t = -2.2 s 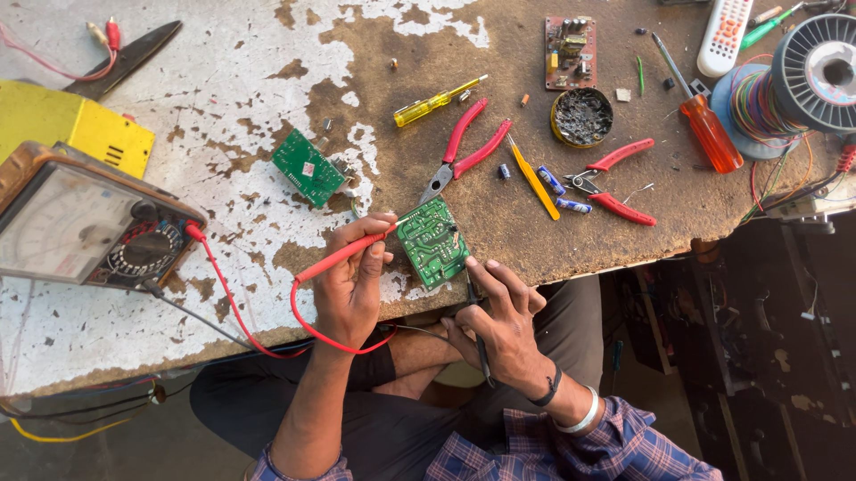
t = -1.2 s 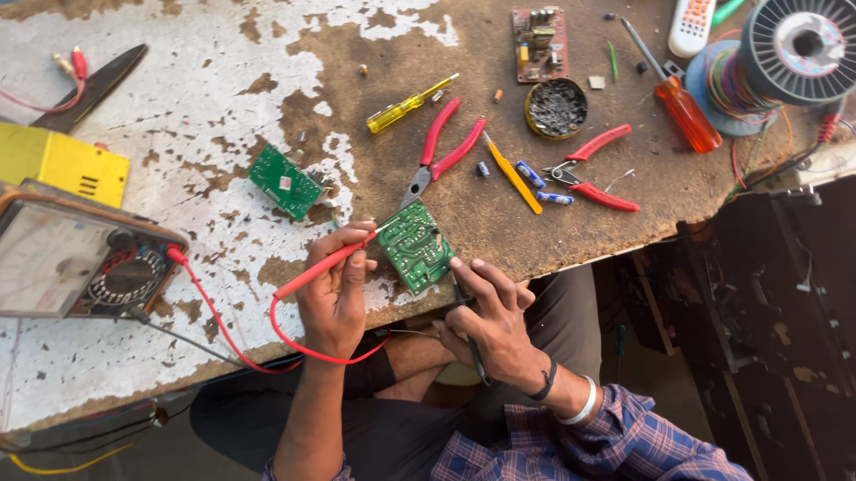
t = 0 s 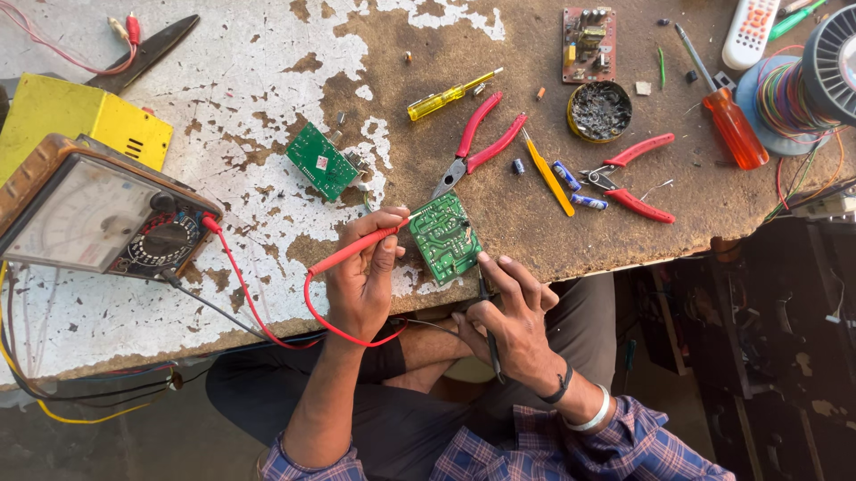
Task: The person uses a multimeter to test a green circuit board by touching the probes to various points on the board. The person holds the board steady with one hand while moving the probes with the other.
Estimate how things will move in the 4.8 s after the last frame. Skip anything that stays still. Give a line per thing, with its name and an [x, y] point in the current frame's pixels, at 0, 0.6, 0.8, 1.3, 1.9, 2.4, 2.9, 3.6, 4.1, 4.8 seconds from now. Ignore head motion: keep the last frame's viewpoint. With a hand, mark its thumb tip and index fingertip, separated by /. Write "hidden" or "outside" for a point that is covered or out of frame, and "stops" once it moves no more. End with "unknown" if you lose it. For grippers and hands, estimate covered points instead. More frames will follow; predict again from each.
right hand: [455, 316]/[475, 318] [450, 314]/[470, 316] [455, 317]/[474, 320] [455, 318]/[474, 320] [444, 310]/[465, 314] [452, 315]/[472, 318] [443, 308]/[464, 312] [454, 316]/[473, 319] [444, 312]/[463, 313] [436, 314]/[455, 313]

